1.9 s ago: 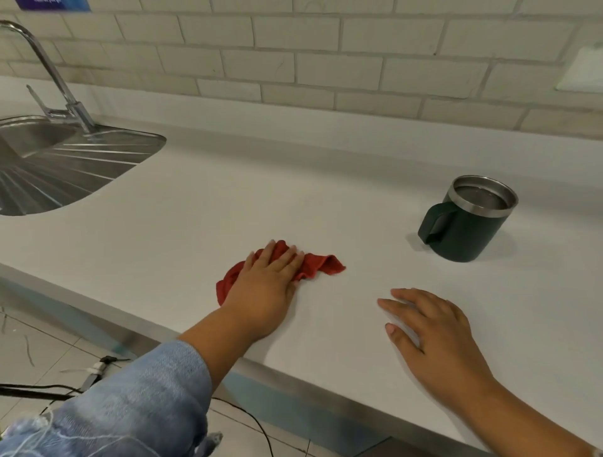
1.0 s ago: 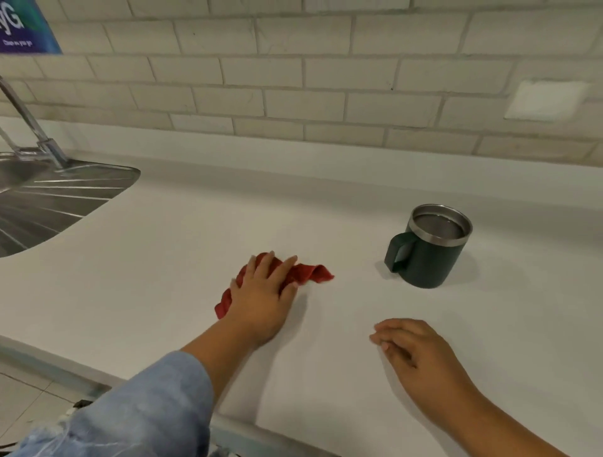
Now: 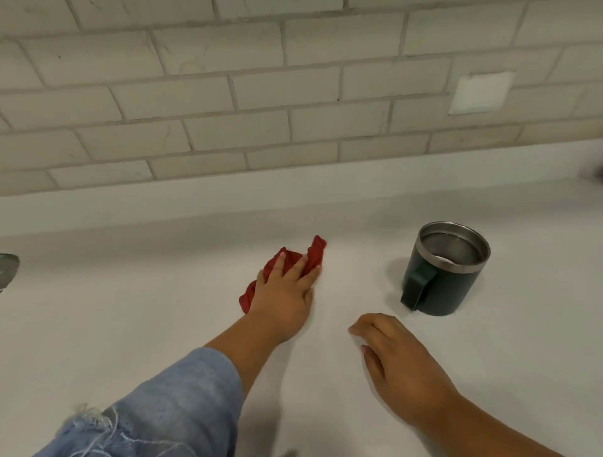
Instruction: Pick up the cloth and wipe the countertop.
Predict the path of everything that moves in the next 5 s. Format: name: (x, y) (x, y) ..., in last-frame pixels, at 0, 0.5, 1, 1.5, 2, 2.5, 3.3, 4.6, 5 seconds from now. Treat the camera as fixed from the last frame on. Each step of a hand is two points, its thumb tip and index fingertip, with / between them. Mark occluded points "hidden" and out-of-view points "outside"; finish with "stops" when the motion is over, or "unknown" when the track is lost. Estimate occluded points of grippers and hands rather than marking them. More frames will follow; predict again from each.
red cloth: (283, 268) (253, 254) (204, 273) (136, 309) (69, 347) (3, 379) (23, 429) outside outside
left hand: (312, 286)/(320, 263) (276, 265)/(282, 243) (230, 284)/(233, 259) (167, 320)/(171, 292) (98, 356)/(106, 323) (31, 381)/(43, 350) (51, 437)/(69, 391) (94, 434)/(114, 440) outside/(421, 431)
right hand: (365, 345)/(346, 327) (359, 344)/(342, 314) (337, 321)/(330, 312) (278, 326)/(275, 303) (279, 326)/(274, 302) (276, 328)/(275, 303) (307, 318)/(301, 296) (315, 335)/(299, 328) (477, 418)/(447, 394)

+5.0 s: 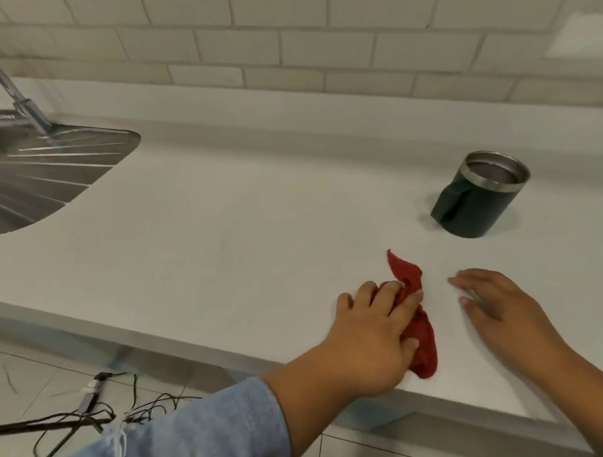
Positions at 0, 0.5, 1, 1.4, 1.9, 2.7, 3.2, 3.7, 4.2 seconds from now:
red cloth: (410, 316) (399, 316) outside (406, 277) (585, 309) (386, 266) (409, 290) (381, 252) (191, 250)
left hand: (417, 331)/(416, 284) (377, 286)/(388, 275) (314, 283)/(327, 275) (327, 289)/(342, 284) (289, 287)/(306, 281) (243, 301)/(262, 295) (181, 266)/(194, 258) (138, 251)/(130, 230) (132, 246)/(133, 222)
right hand: (466, 302)/(447, 284) (376, 322)/(378, 271) outside (401, 289)/(386, 273) (556, 321)/(556, 305) (382, 273)/(377, 264) (390, 300)/(395, 273) (373, 257)/(376, 239) (195, 261)/(178, 241)

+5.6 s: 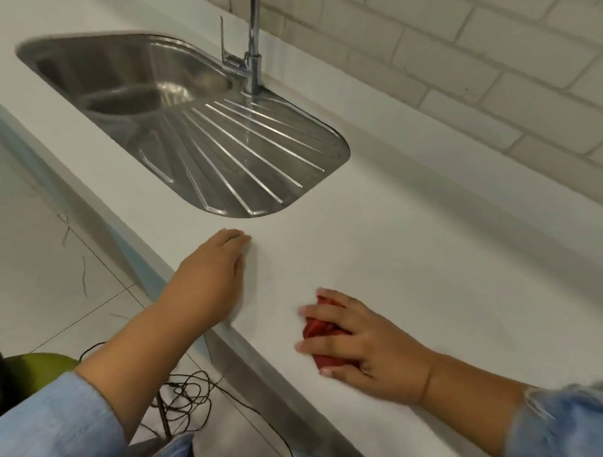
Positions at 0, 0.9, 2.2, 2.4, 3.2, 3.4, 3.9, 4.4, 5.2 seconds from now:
red cloth: (327, 334) (447, 222) (507, 227) (454, 199) (471, 255) (418, 278) (247, 199) (270, 272) (344, 207)
left hand: (239, 252)/(248, 233) (226, 245)/(216, 245) (292, 245)/(283, 211) (294, 245)/(283, 210) (291, 245)/(280, 211) (267, 245)/(254, 206) (236, 249)/(210, 210) (223, 242)/(210, 208) (225, 243)/(213, 223)
right hand: (318, 363)/(299, 340) (439, 203)/(435, 197) (502, 225)/(497, 227) (456, 199)/(459, 200) (457, 242)/(450, 233) (405, 293)/(407, 269) (257, 208)/(238, 188) (273, 286)/(245, 276) (347, 185)/(338, 178)

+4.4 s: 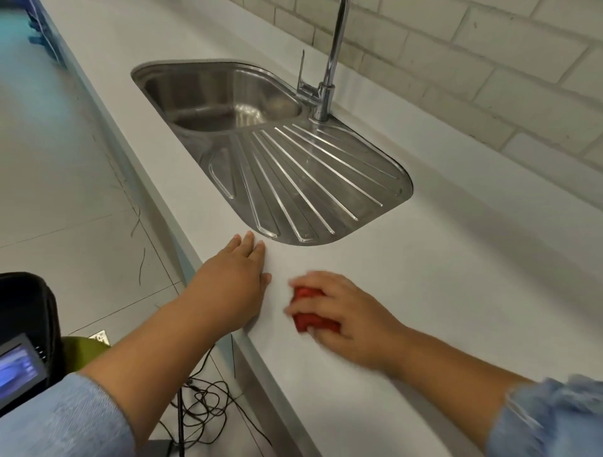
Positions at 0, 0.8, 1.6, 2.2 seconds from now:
red cloth: (313, 310) (406, 255) (519, 374) outside
left hand: (270, 268)/(263, 231) (271, 269)/(263, 246) (564, 347)/(538, 332) outside
right hand: (313, 326)/(287, 309) (412, 231)/(404, 222) outside/(598, 402) outside

